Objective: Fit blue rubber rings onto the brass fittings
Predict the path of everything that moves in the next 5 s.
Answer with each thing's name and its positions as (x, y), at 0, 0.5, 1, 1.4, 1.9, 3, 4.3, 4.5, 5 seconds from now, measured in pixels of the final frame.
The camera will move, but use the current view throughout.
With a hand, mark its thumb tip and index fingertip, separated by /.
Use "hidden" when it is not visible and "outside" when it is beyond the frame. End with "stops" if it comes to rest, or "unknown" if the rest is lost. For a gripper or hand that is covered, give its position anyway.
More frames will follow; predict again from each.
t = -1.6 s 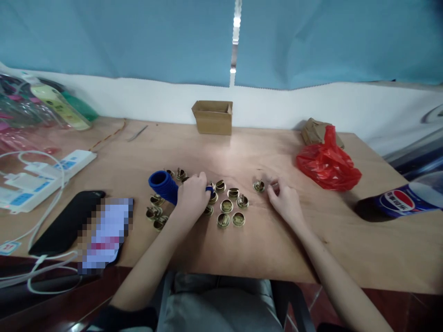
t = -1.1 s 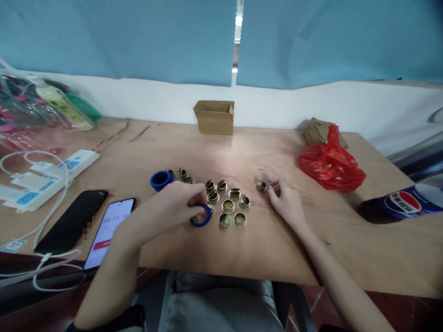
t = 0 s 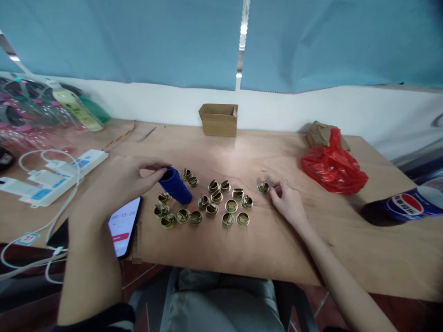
blue rubber ring: (165, 173) (166, 175) (166, 174) (165, 174) (164, 172) (228, 217) (238, 215) (245, 216) (244, 216)
blue rubber ring: (166, 176) (166, 176) (166, 176) (166, 177) (165, 174) (228, 220) stops
left hand: (167, 168)/(171, 168) (175, 178)/(165, 156) (177, 178)/(170, 162) (175, 179)/(170, 160) (172, 174)/(165, 158) (230, 222)/(233, 211) (238, 221)/(240, 203) (248, 224)/(250, 209) (246, 221)/(248, 213)

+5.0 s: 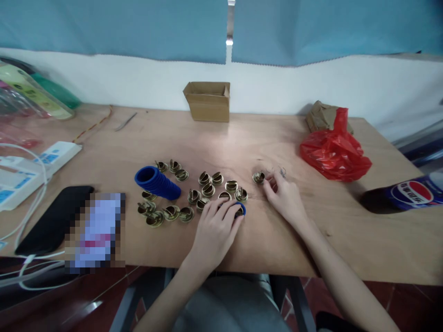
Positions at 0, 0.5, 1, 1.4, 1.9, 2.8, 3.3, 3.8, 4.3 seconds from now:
blue rubber ring: (238, 210) (238, 213) (248, 186) (247, 188) (245, 188) (248, 182) (244, 185) stops
brass fitting: (238, 212) (239, 214) (247, 189) (246, 191) (243, 191) (250, 184) (246, 188) stops
left hand: (240, 215)/(242, 207) (240, 216)/(241, 213) (243, 192)/(247, 191) (233, 191)/(243, 196) (233, 194)/(240, 195) (238, 187)/(242, 178) (236, 188)/(241, 184) (238, 188)/(244, 183) (238, 189)/(240, 186)
right hand: (265, 182)/(265, 182) (265, 182)/(264, 183) (251, 188)/(245, 195) (251, 193)/(246, 197) (247, 196)/(244, 194) (250, 188)/(247, 186) (251, 188)/(245, 190) (251, 189)/(245, 184) (248, 192)/(250, 180)

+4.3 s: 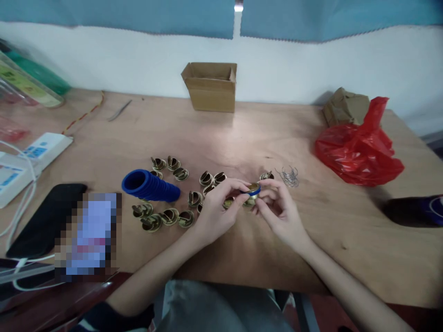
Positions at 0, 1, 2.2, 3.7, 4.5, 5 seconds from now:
blue rubber ring: (253, 193) (288, 201) (297, 199) stops
blue rubber ring: (225, 221) (225, 221) (254, 193) (253, 193) (254, 194) (248, 193)
brass fitting: (253, 196) (290, 199) (300, 198) stops
brass fitting: hidden (223, 218) (251, 194) (254, 197) (252, 199) (247, 193)
left hand: (245, 195)/(248, 192) (219, 228)/(218, 213) (248, 200)/(250, 197) (242, 201)/(252, 186) (244, 195)/(251, 187) (251, 204)/(253, 180)
right hand: (257, 199)/(259, 185) (293, 187)/(290, 181) (258, 198)/(251, 194) (258, 203)/(251, 190) (262, 202)/(255, 196) (259, 207)/(260, 187)

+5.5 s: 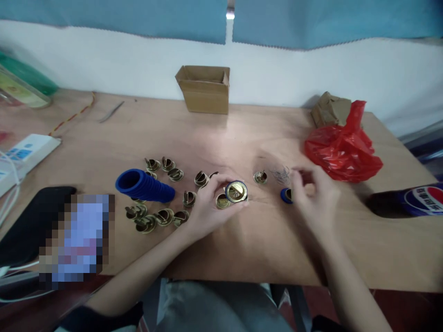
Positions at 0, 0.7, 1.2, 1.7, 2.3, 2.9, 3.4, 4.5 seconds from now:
blue rubber ring: (287, 196) (280, 191) (277, 195) stops
blue rubber ring: (237, 192) (245, 204) (246, 204) (248, 208) (247, 208) (246, 206) (246, 206) (232, 217)
brass fitting: (289, 195) (280, 191) (277, 195) (277, 195) (277, 195) (277, 195) hidden hidden
brass fitting: (237, 192) (246, 204) (247, 204) (249, 208) (248, 208) (248, 205) (249, 205) (233, 216)
small wire spring clip: hidden hidden hidden hidden (286, 175) (275, 186) (269, 195) (254, 207)
left hand: (246, 203)/(236, 183) (253, 213)/(247, 194) (254, 216)/(250, 196) (256, 219)/(252, 198) (255, 218)/(251, 197) (258, 223)/(250, 195) (257, 221)/(250, 195) (246, 209)/(249, 216)
right hand: (296, 173)/(292, 173) (286, 185)/(292, 195) (282, 191)/(293, 201) (283, 179)/(286, 182) (288, 171)/(291, 176) (274, 181)/(272, 186) (269, 194)/(269, 198) (259, 198)/(258, 204)

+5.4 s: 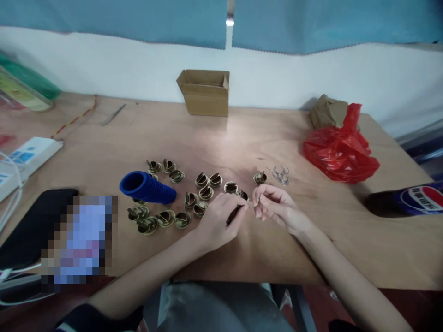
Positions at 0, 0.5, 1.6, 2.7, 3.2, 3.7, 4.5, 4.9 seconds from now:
blue rubber ring: (233, 215) (233, 215) (228, 207) (241, 205) (242, 206) (243, 208) (245, 212) (243, 205)
brass fitting: (233, 214) (233, 214) (226, 207) (241, 205) (244, 206) (243, 208) (243, 212) (243, 205)
small wire spring clip: (252, 206) (253, 206) (254, 194) (258, 198) (252, 201) stops
left hand: (245, 207)/(248, 211) (245, 207)/(248, 211) (240, 197)/(241, 205) (250, 215)/(247, 189) (242, 207)/(248, 196) (241, 206)/(250, 196) (239, 208)/(251, 200) (253, 216)/(250, 196)
right hand: (259, 198)/(258, 203) (258, 196)/(259, 200) (257, 192)/(255, 195) (258, 195)/(261, 204) (251, 199)/(256, 211) (250, 200)/(257, 211) (247, 205)/(255, 212) (251, 201)/(253, 211)

